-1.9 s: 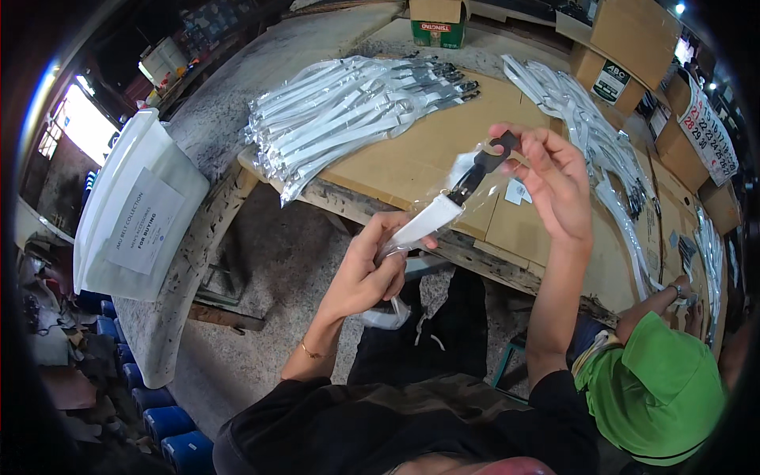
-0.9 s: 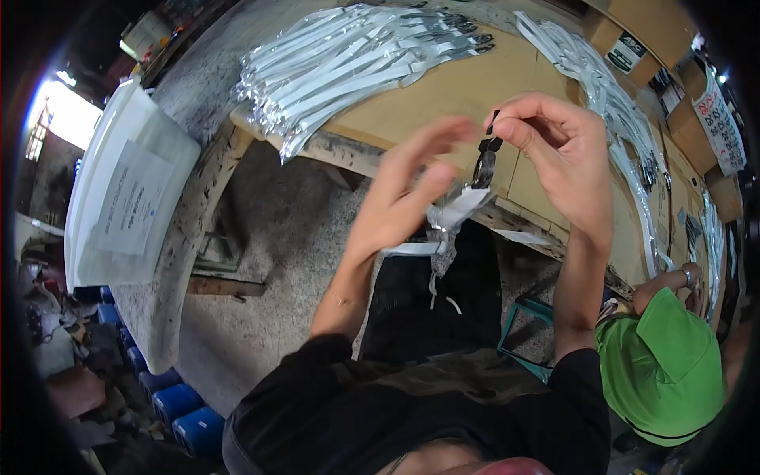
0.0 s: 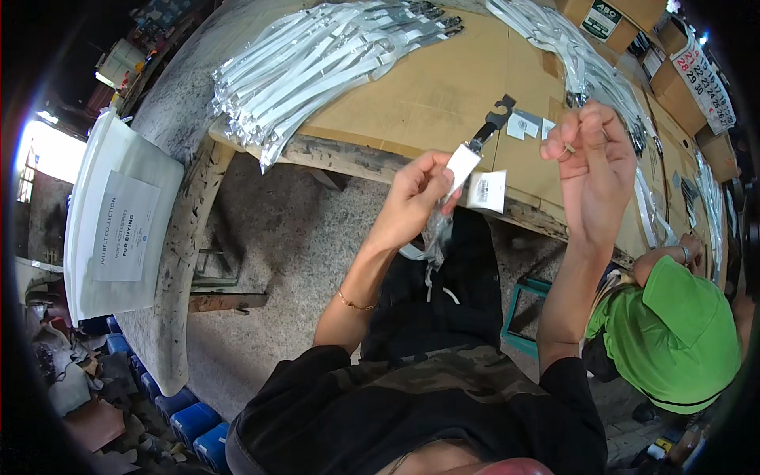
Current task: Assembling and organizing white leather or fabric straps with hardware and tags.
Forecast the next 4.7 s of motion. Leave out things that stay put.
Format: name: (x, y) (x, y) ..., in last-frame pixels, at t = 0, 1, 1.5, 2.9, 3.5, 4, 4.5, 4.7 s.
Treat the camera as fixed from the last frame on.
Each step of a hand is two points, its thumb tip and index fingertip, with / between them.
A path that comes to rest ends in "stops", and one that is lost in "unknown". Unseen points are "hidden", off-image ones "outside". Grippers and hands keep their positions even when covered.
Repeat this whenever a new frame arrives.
white belt with black hanger and gray tag in clear sleeve: (458, 170) (469, 205) (469, 213) (484, 257) (481, 258) (477, 255) stops
left hand: (452, 171)/(463, 170) (461, 194)/(468, 189) (459, 208)/(469, 202) (494, 259)/(498, 247) (494, 262)/(493, 242) (494, 264)/(488, 236) stops
right hand: (597, 123)/(573, 110) (485, 216)/(476, 187) (486, 223)/(478, 213) (572, 224)/(570, 214) (514, 273)/(511, 263) (509, 265)/(509, 257) (510, 264)/(511, 249) (512, 261)/(517, 245)

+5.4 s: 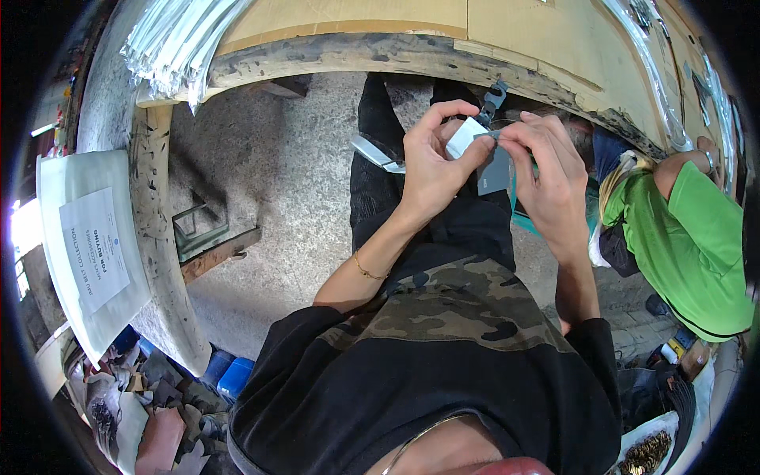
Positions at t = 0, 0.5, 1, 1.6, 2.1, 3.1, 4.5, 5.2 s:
white belt with black hanger and gray tag in clear sleeve: (465, 138) (465, 134) (467, 137) (458, 129) (423, 89) hidden outside outside
left hand: (490, 143)/(474, 110) (489, 146)/(478, 110) (491, 152)/(483, 116) (484, 149)/(471, 89) (439, 147)/(400, 50) unknown
right hand: (510, 142)/(514, 131) (513, 147)/(513, 148) (506, 167)/(509, 157) (509, 118)/(515, 116) (447, 40)/(466, 51) unknown

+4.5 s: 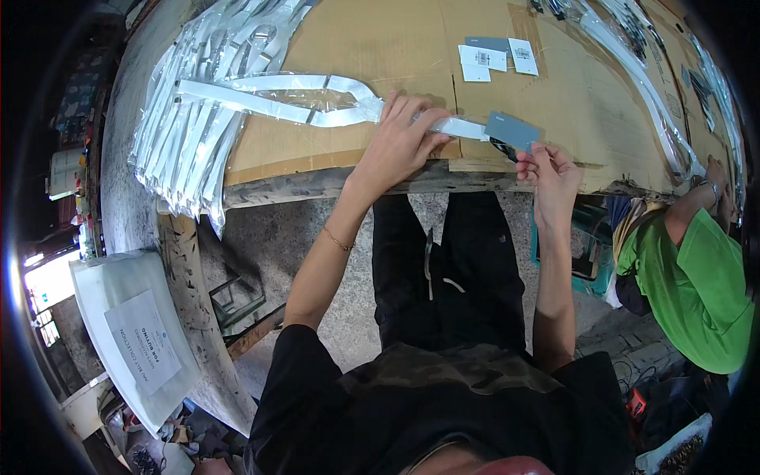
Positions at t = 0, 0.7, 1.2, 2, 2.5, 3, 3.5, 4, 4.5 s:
white belt with black hanger and gray tag in clear sleeve: (366, 109) (363, 109) (364, 110) (366, 111) (366, 112) (368, 112) (371, 114) (387, 114) (388, 117)
left hand: (445, 139)/(445, 115) (433, 142)/(438, 122) (439, 146)/(444, 121) (440, 143)/(444, 128) (441, 146)/(442, 131) (444, 158)/(444, 141) (448, 166)/(458, 157) (488, 151)/(477, 138) (492, 162)/(478, 151)
right hand: (535, 144)/(527, 146) (523, 151)/(517, 154) (503, 155)/(498, 158) (510, 156)/(510, 158) (506, 155)/(508, 160) (502, 150)/(499, 154) (503, 161)/(499, 163) (536, 170)/(530, 171) (534, 178)/(528, 179)

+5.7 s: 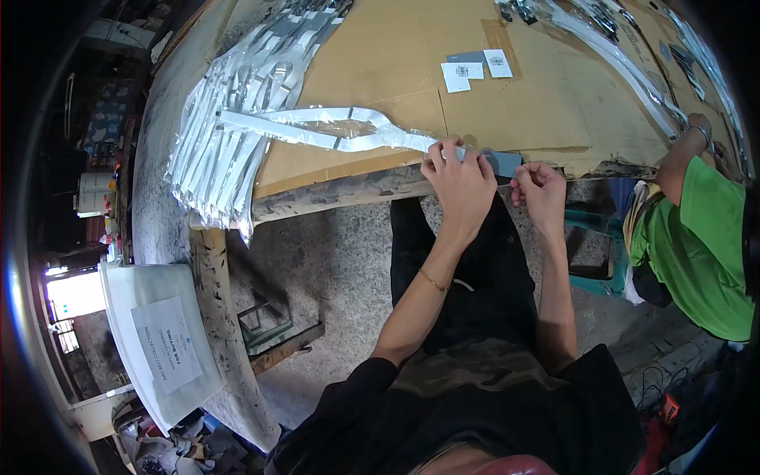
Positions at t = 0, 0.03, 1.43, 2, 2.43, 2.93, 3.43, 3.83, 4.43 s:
left hand: (481, 160)/(475, 156) (481, 160)/(475, 156) (477, 158)/(471, 156) (470, 168)/(465, 168) (479, 178)/(470, 179) (484, 172)/(479, 168) (481, 171)/(481, 167) (471, 153)/(461, 130) (473, 165)/(480, 139)
right hand: (521, 167)/(518, 171) (521, 166)/(517, 171) (519, 157)/(516, 164) (516, 163)/(512, 167) (526, 170)/(522, 173) (525, 172)/(522, 178) (507, 174)/(503, 176) (501, 174)/(505, 169) (518, 242)/(517, 232)

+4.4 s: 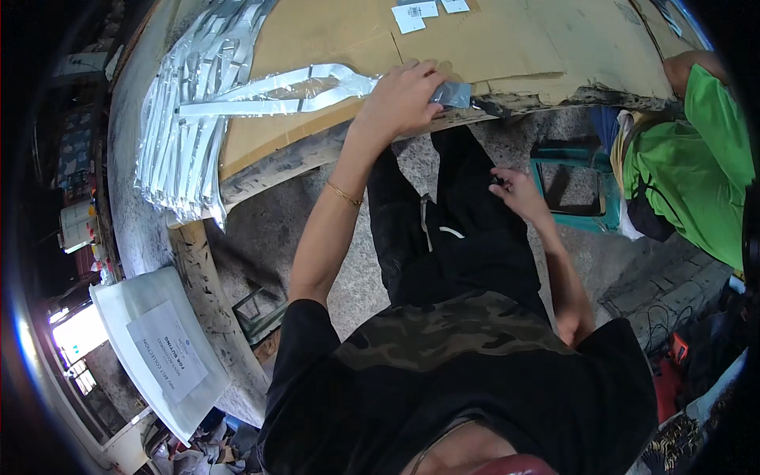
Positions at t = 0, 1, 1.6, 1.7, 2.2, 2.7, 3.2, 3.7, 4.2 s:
white belt with black hanger and gray tag in clear sleeve: (357, 85) (357, 91) (320, 97) (306, 106) (270, 126) (317, 183) (311, 120) (270, 143) (189, 219)
left hand: (439, 106)/(443, 79) (443, 107)/(443, 81) (422, 93)/(418, 60) (412, 90)/(404, 55) (379, 43)/outside outside outside unknown
right hand: (501, 183)/(498, 173) (538, 101)/(545, 104) (506, 77)/(504, 63) (439, 58)/(428, 44) outside outside outside unknown

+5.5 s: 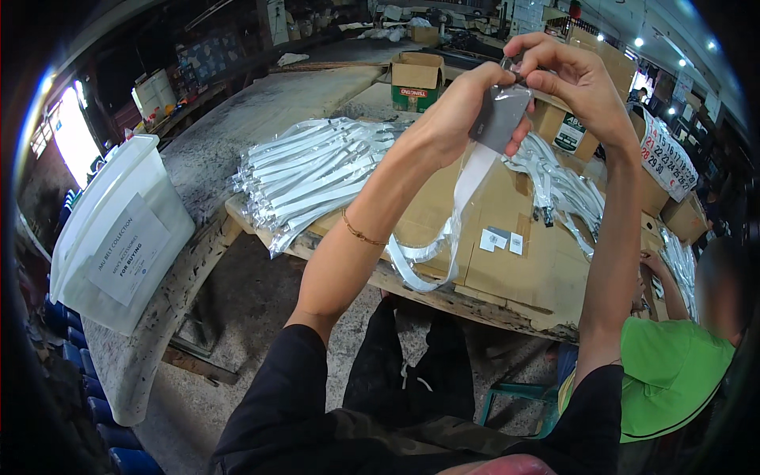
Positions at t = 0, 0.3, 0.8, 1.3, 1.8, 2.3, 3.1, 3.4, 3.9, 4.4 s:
left hand: (511, 77)/(528, 108) (491, 84)/(508, 102) (486, 87)/(504, 103) (494, 94)/(510, 121) (486, 97)/(507, 133) (488, 113)/(500, 119) (487, 114)/(504, 109) (484, 117)/(494, 103) (488, 104)/(501, 130) (483, 119)/(502, 126)
right hand: (528, 81)/(523, 71) (521, 87)/(515, 72) (518, 82)/(516, 74) (513, 81)/(518, 81) (510, 77)/(513, 74) (500, 88)/(504, 86) (519, 82)/(504, 66) (506, 88)/(498, 79) (517, 43)/(514, 50) (503, 57)/(497, 50)

